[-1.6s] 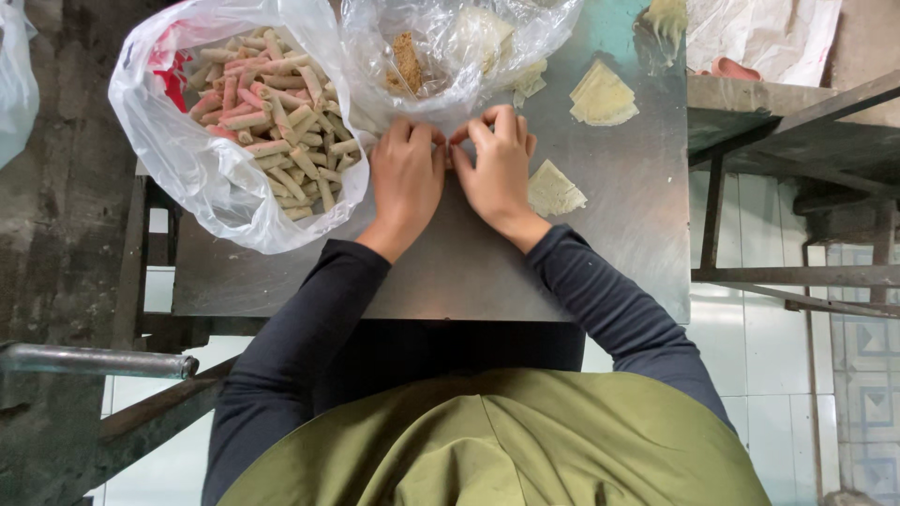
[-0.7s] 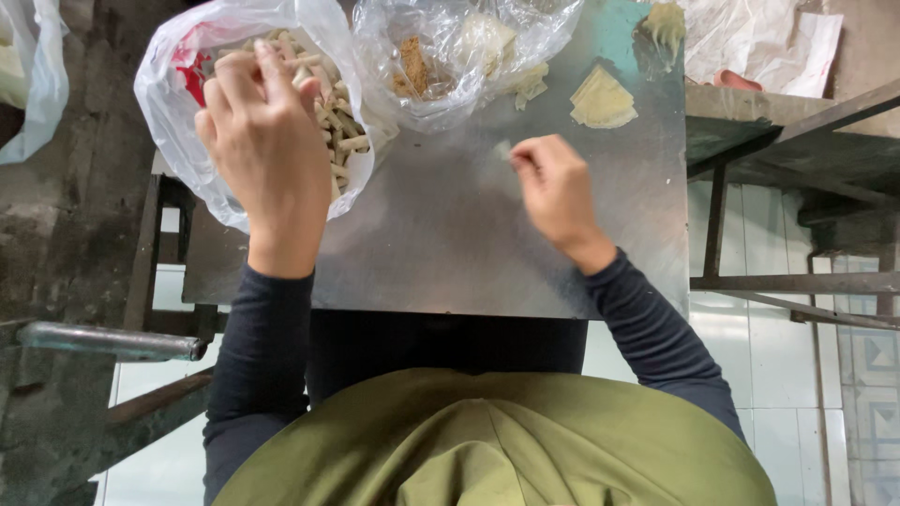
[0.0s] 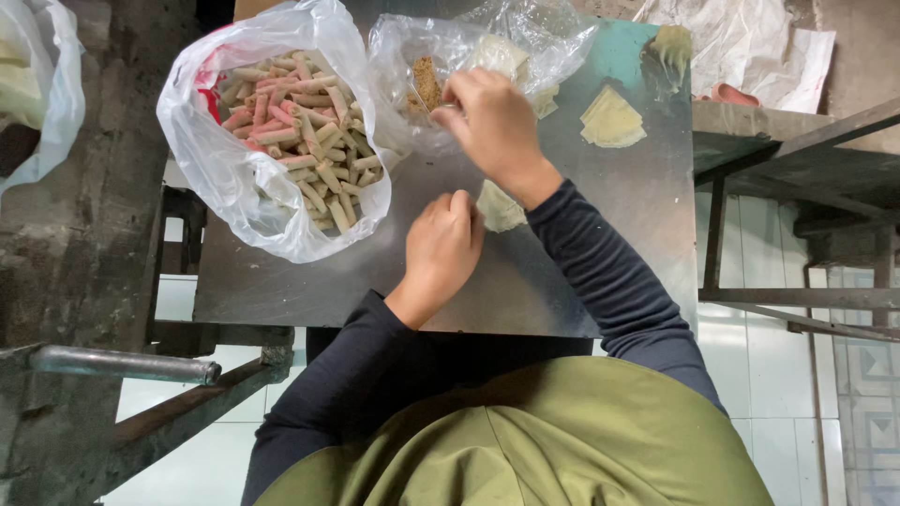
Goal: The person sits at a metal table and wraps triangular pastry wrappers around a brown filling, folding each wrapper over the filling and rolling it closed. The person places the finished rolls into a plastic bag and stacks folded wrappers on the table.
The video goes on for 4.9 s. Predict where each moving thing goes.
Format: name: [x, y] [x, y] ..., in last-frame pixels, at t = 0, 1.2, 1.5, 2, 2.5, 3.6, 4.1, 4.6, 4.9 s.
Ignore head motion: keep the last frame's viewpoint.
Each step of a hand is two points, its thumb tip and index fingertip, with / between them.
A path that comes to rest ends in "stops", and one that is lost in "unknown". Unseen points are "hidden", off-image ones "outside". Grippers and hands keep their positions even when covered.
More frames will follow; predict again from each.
clear plastic spoon: [439, 107] [466, 90] [450, 99] [455, 98] [527, 185] [533, 221] [437, 109] stops
right hand: [436, 111]/[449, 101] [480, 89]/[486, 89] [469, 109]/[464, 100] [476, 104]/[473, 100] [570, 194]/[564, 185] [589, 233]/[571, 225] [484, 120]/[496, 101] [516, 216]/[523, 209] [504, 220]/[509, 210]

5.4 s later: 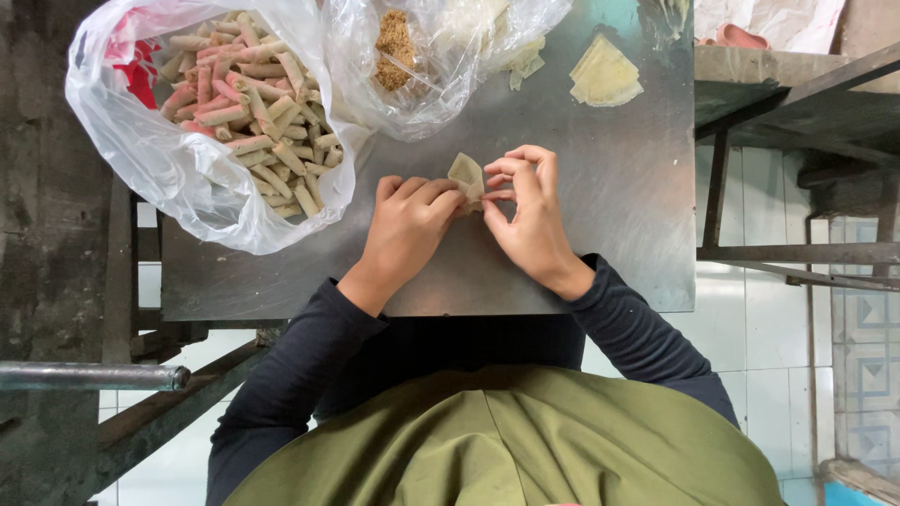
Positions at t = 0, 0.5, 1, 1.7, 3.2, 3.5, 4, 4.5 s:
triangular pastry wrapper: [467, 184] [466, 180] [466, 180] [462, 170] [461, 164] [460, 168] [460, 152] [261, 88]
left hand: [457, 211]/[457, 202] [452, 210]/[456, 202] [451, 208]/[457, 199] [455, 177]/[451, 170] [456, 171]/[448, 169] [447, 164]/[439, 159] [460, 151]/[447, 139] [286, 87]/[242, 95]
right hand: [489, 201]/[489, 171] [486, 202]/[476, 183] [486, 204]/[475, 185] [472, 172]/[468, 162] [473, 171]/[480, 161] [472, 160]/[482, 152] [583, 72]/[589, 63] [583, 85]/[588, 78]

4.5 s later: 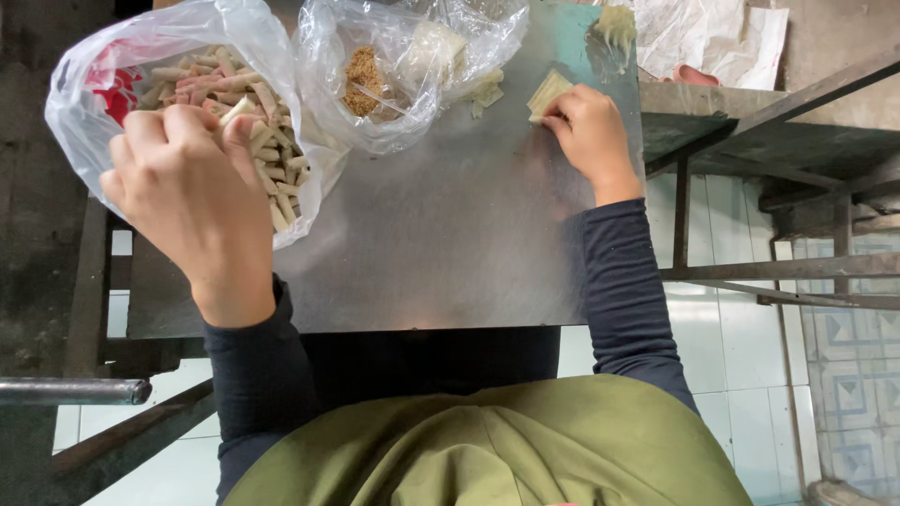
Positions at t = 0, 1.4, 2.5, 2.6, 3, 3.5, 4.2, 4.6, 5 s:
clear plastic spoon: [382, 103] [382, 103] [382, 103] [382, 103] [382, 103] [382, 103] [386, 99] [394, 94] [385, 73]
stack of triangular pastry wrappers: [550, 97] [629, 85] [526, 166] stops
triangular pastry wrapper: hidden [560, 92] [448, 193] [435, 189] [452, 182] [447, 190] stops
triangular pastry wrapper: hidden hidden hidden hidden [462, 195] [481, 183] [465, 222] stops
left hand: [261, 114]/[219, 121] [537, 77]/[525, 60] [432, 170]/[431, 172] [425, 167]/[432, 169] [424, 176]/[430, 167] [422, 190]/[417, 169] [398, 135]/[416, 176] [413, 150]/[419, 185] [392, 145]/[414, 181]
right hand: [547, 116]/[551, 110] [650, 43]/[645, 43] [452, 213]/[462, 184] [443, 208]/[445, 187] [457, 187]/[451, 183] [506, 190]/[498, 183] [402, 122]/[398, 93] [414, 103]/[411, 86] [410, 105]/[406, 99]

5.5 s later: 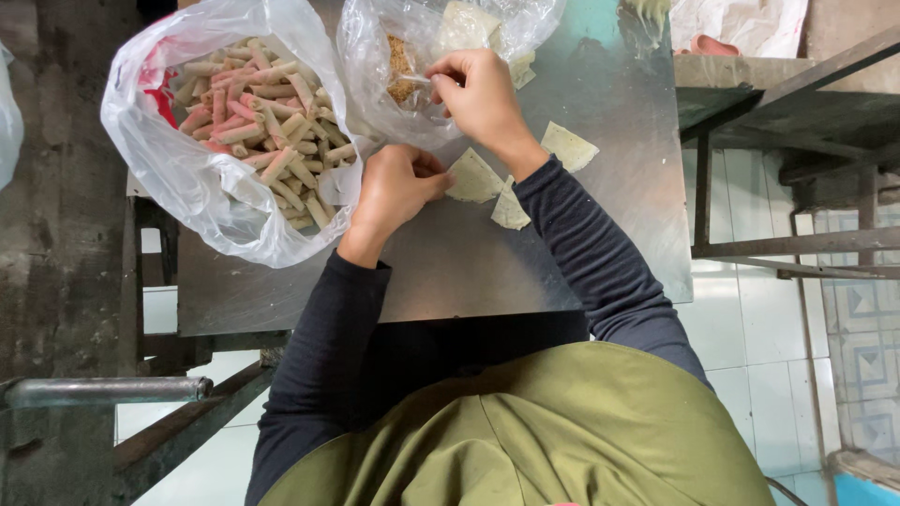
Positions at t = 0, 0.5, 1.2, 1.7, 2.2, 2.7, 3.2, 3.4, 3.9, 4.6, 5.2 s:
clear plastic spoon: [419, 79] [487, 95] [488, 188] [504, 198] [416, 84] stops
left hand: [448, 177]/[437, 176] [431, 188]/[430, 178] [431, 184]/[431, 184] [432, 174]/[436, 182] [448, 185]/[435, 175] [453, 187]/[443, 178] [452, 186]/[446, 177] [452, 190]/[443, 179] [447, 196]/[447, 186] [445, 186]/[439, 180] [445, 184]/[442, 177]
right hand: [438, 75]/[427, 74] [532, 107]/[519, 102] [529, 199]/[513, 186] [553, 220]/[534, 204] [469, 93]/[482, 60] [498, 196]/[502, 189] [492, 192]/[496, 187] [479, 196]/[484, 183] [462, 213]/[464, 196] [468, 188]/[477, 174] [467, 184]/[472, 176]

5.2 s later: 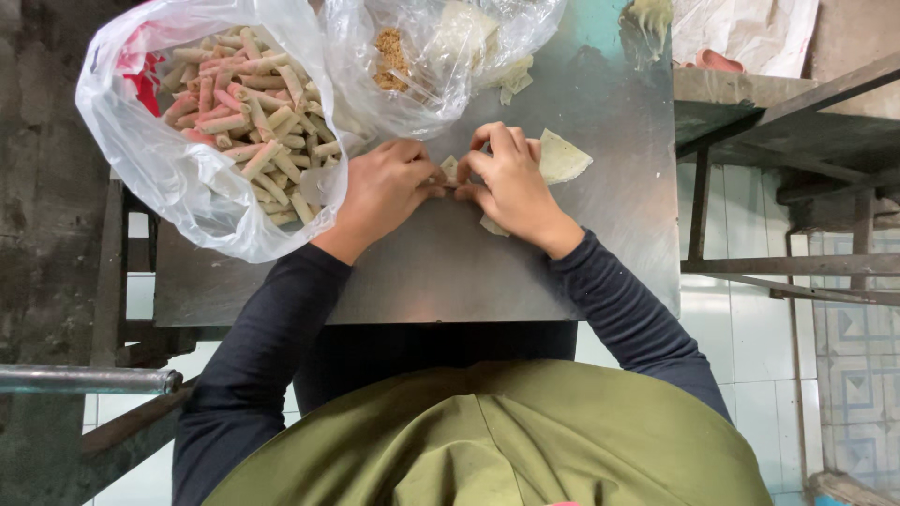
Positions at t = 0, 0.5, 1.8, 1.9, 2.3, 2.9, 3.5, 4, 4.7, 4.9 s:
clear plastic spoon: [411, 82] [411, 82] [411, 82] [411, 82] [411, 76] [414, 67] [411, 56] [408, 69] [418, 73] [445, 67]
triangular pastry wrapper: [450, 176] [451, 171] [369, 88] [280, 65] hidden hidden hidden hidden hidden hidden
triangular pastry wrapper: [494, 225] [494, 225] [518, 157] [501, 133] [463, 175] [463, 176] [459, 178] stops
left hand: [438, 185]/[436, 178] [439, 177]/[438, 169] [362, 119]/[353, 123] [287, 86]/[263, 88] [434, 181]/[419, 180] [440, 183]/[429, 170] [433, 178]/[425, 168] [430, 179]/[422, 166] stops
right hand: [461, 187]/[467, 178] [463, 182]/[466, 174] [528, 149]/[527, 147] [508, 141]/[508, 138] [420, 79]/[436, 63] [419, 54]/[423, 52] [428, 53]/[419, 47] [418, 66]/[417, 61] [433, 70]/[430, 67] [475, 77]/[471, 70]

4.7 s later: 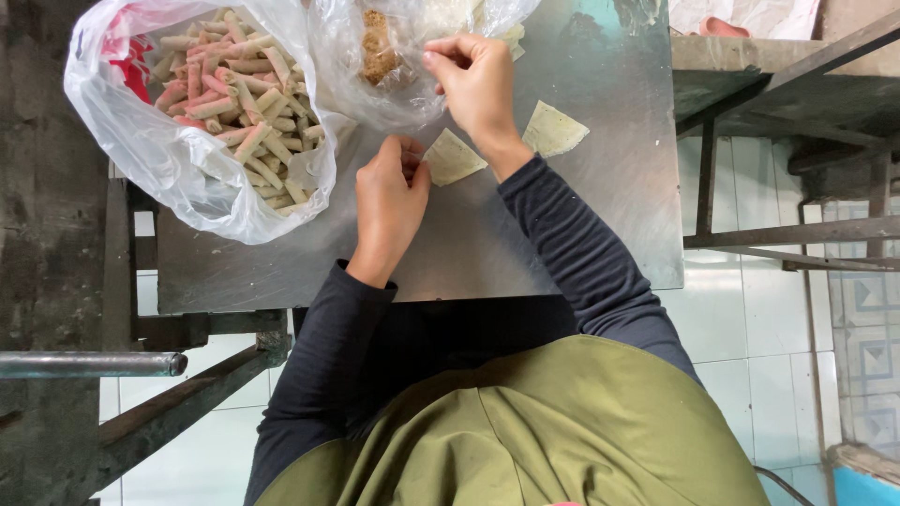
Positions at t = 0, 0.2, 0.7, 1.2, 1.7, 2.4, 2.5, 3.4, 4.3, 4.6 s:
clear plastic spoon: [409, 53] [436, 45] [488, 158] [476, 168] [501, 125] [403, 75] stops
left hand: [424, 163]/[415, 149] [422, 166]/[414, 150] [423, 169]/[414, 150] [419, 167]/[412, 150] [421, 166]/[424, 148] [446, 171]/[444, 167] [446, 172]/[445, 169] [445, 173]/[441, 176] [444, 165]/[434, 165] [441, 165]/[435, 160]
right hand: [424, 49]/[421, 46] [466, 53]/[463, 47] [517, 161]/[512, 155] [529, 171]/[510, 168] [544, 132]/[542, 131] [487, 167]/[498, 151] [485, 170]/[494, 160] [461, 183]/[456, 169] [455, 158]/[463, 152] [453, 157]/[461, 150]

